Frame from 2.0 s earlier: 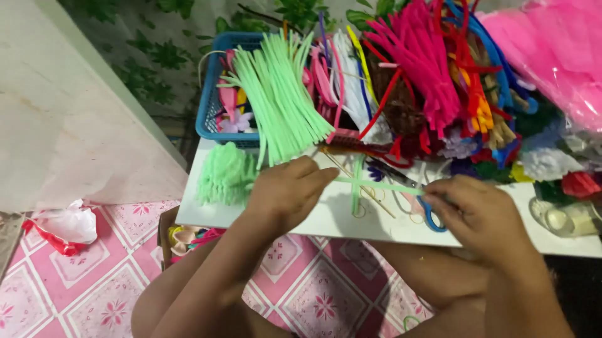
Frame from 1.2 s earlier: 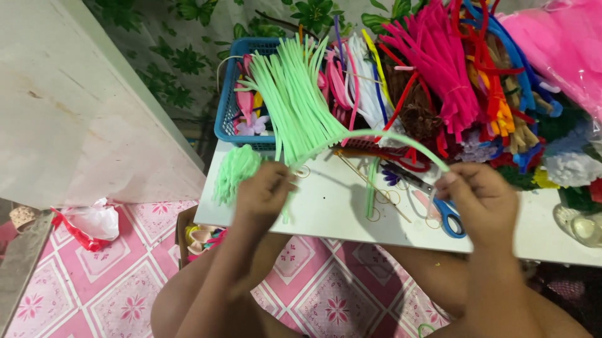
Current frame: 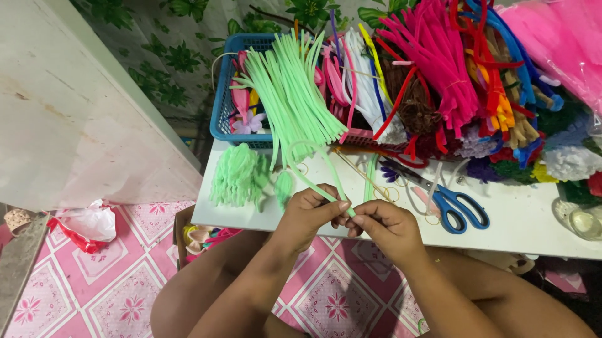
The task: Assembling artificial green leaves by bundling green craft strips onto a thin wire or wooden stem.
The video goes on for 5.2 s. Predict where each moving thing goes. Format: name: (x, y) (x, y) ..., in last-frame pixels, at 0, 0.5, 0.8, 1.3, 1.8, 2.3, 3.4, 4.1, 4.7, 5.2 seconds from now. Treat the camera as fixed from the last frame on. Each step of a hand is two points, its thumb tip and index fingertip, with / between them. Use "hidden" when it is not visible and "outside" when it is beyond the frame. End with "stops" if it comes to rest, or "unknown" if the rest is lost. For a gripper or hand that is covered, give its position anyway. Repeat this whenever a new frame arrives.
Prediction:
light green pipe cleaner strands: (312, 160) (314, 197) (320, 212) (311, 192) (319, 204) (335, 214) (343, 212) (342, 208) (352, 211) (360, 215)
short folded green pipe cleaners: (368, 177) (368, 177) (368, 177) (368, 177) (368, 177) (376, 181) (315, 220) (311, 220) hidden hidden
left hand: (347, 205)/(340, 205) (320, 213)/(312, 206) (292, 189)/(299, 184) (303, 180)/(310, 178) (314, 190)/(318, 187) (329, 202)/(333, 195) (338, 199)/(337, 196) (337, 199)/(336, 195) (353, 221)/(343, 223) (353, 211)/(346, 216)
right hand: (357, 218)/(351, 216) (361, 233)/(358, 237) (357, 237)/(356, 241) (380, 190)/(379, 181) (367, 184)/(371, 184) (383, 186)/(382, 184) (356, 219)/(352, 213) (348, 216)/(344, 220) (367, 224)/(365, 228) (370, 215)/(366, 208)

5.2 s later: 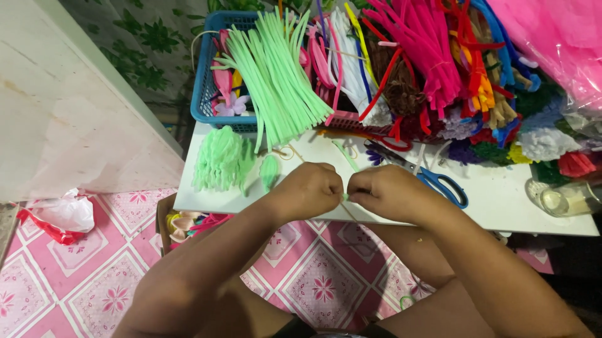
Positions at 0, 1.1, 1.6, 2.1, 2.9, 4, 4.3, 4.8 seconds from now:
light green pipe cleaner strands: (345, 197) (335, 184) (336, 215) (296, 201) (289, 188) (312, 199) (305, 182) (301, 180)
long light green pipe cleaner: hidden hidden hidden hidden (320, 11) (347, 153) (364, 245) (359, 249)
left hand: (338, 194)/(331, 199) (332, 181)/(335, 176) (342, 214)/(334, 225) (310, 193)/(302, 207) (302, 179)/(292, 195) (321, 194)/(327, 202) (312, 187)/(322, 178) (308, 180)/(317, 179)
right hand: (355, 198)/(351, 191) (327, 198)/(323, 210) (350, 199)/(341, 191) (322, 118)/(313, 108) (312, 70)/(314, 69) (355, 157)/(349, 162) (336, 206)/(336, 206) (329, 201)/(326, 212)

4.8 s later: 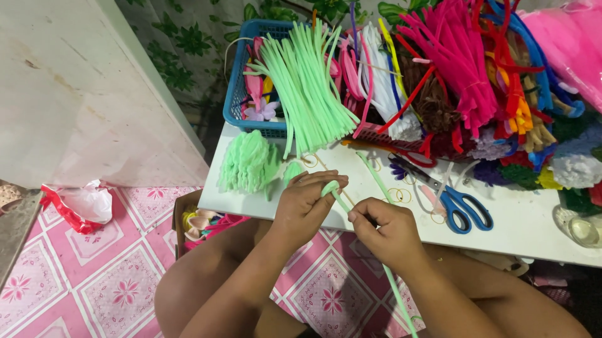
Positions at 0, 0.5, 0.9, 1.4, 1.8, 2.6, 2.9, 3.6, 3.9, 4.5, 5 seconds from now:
light green pipe cleaner strands: (330, 189) (326, 184) (323, 189) (331, 199) (345, 215) (348, 219) (349, 233) (351, 271) (351, 270) (351, 277) (345, 273)
long light green pipe cleaner: (384, 263) (358, 241) (348, 205) (371, 221) (355, 224) (357, 220) (381, 209) (379, 252) (365, 255) (376, 250) (377, 240)
left hand: (338, 190)/(346, 190) (329, 189)/(333, 185) (319, 192)/(318, 187) (323, 206)/(323, 199) (341, 219)/(337, 214) (342, 224)/(341, 218) (367, 244)/(356, 245) (359, 269)/(349, 279) (359, 263)/(359, 264) (366, 261)/(359, 266) (360, 258)/(355, 262)
right hand: (356, 212)/(353, 223) (349, 223)/(348, 208) (390, 233)/(381, 203) (458, 178)/(445, 169) (362, 194)/(349, 176) (370, 179)/(355, 181) (435, 145)/(421, 146) (378, 259)/(378, 256) (373, 258)/(376, 260) (374, 258)/(378, 251) (378, 256)/(377, 252)

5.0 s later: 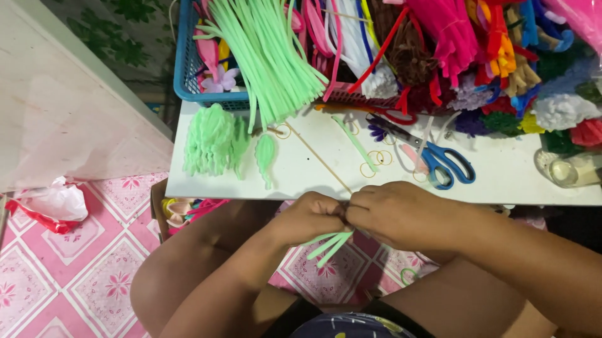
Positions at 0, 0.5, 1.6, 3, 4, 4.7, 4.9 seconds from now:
light green pipe cleaner strands: (330, 244) hidden (319, 193) (322, 193) (321, 212) (322, 207) (319, 191)
long light green pipe cleaner: (360, 206) (360, 196) (321, 174) (324, 165) (329, 184) (330, 181) (321, 164)
thin wooden skewer: (320, 159) (320, 159) (320, 159) (313, 171) (325, 190) (325, 183) (314, 167)
left hand: (345, 226)/(340, 230) (350, 206)/(348, 211) (312, 185)/(314, 186) (322, 170)/(319, 172) (324, 190)/(320, 190) (324, 181)/(317, 180) (312, 166)/(309, 167)
right hand: (362, 222)/(361, 218) (362, 206)/(370, 219) (341, 172)/(346, 163) (358, 175)/(348, 171) (345, 175)/(348, 169) (352, 167)/(355, 164) (350, 187)/(347, 179)

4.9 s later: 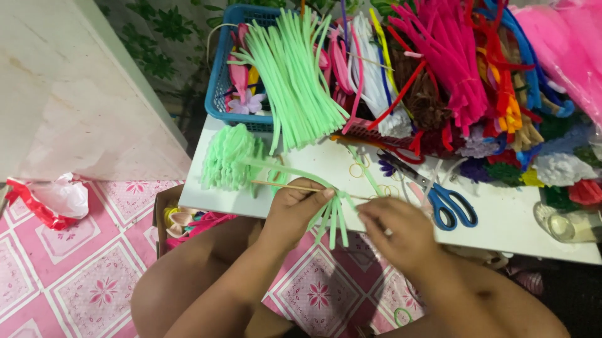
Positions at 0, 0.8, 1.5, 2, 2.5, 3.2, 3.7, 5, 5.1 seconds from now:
light green pipe cleaner strands: (331, 218) (335, 232) (333, 238) (330, 231) (329, 229) (324, 213) (331, 222) (351, 216) (357, 224)
long light green pipe cleaner: (337, 192) (340, 205) (344, 211) (341, 203) (340, 202) (332, 192) (338, 197) (348, 193) (355, 198)
thin wooden skewer: (336, 194) (344, 207) (347, 214) (345, 206) (345, 205) (331, 190) (346, 199) (348, 188) (356, 197)
left hand: (328, 193)/(324, 194) (330, 197)/(325, 203) (336, 206)/(330, 208) (329, 197)/(325, 200) (330, 197)/(325, 201) (321, 188)/(318, 189) (326, 193)/(321, 195) (335, 201)/(339, 197) (341, 208)/(344, 208)
right hand: (363, 217)/(360, 209) (352, 212)/(344, 212) (362, 203)/(362, 201) (357, 194)/(352, 194) (355, 194)/(354, 198) (358, 201)/(360, 207) (363, 198)/(362, 202) (359, 191)/(354, 190) (362, 204)/(356, 208)

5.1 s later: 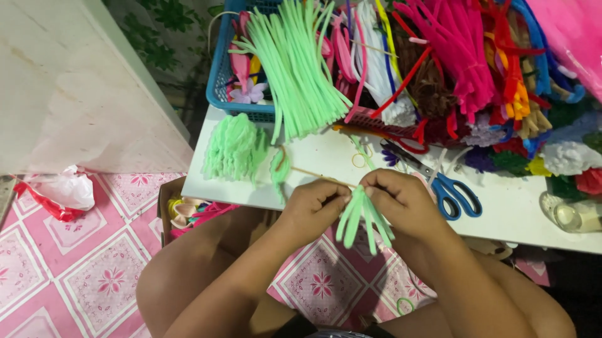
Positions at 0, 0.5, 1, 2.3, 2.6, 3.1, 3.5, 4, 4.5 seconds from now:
light green pipe cleaner strands: (360, 217) (385, 227) (389, 236) (392, 221) (401, 248) (404, 251) (398, 243) (392, 230) (384, 214)
long light green pipe cleaner: (358, 191) (387, 201) (385, 207) (393, 197) (383, 218) (383, 223) (383, 213) (384, 202) (381, 190)
thin wooden skewer: (359, 190) (373, 195) (387, 201) (391, 193) (387, 222) (387, 225) (386, 215) (386, 201) (385, 189)
left hand: (344, 201)/(347, 201) (377, 208)/(377, 208) (368, 197)/(369, 197) (383, 213)/(385, 217) (363, 202)/(363, 203) (364, 204)/(363, 210) (364, 208)/(365, 216) (364, 204)/(368, 209) (368, 194)/(368, 198)
right hand: (366, 197)/(360, 201) (398, 207)/(394, 200) (395, 209)/(392, 210) (410, 203)/(402, 199) (402, 220)/(400, 225) (403, 224)/(398, 227) (406, 217)/(395, 219) (403, 209)/(394, 211) (396, 197)/(390, 193)

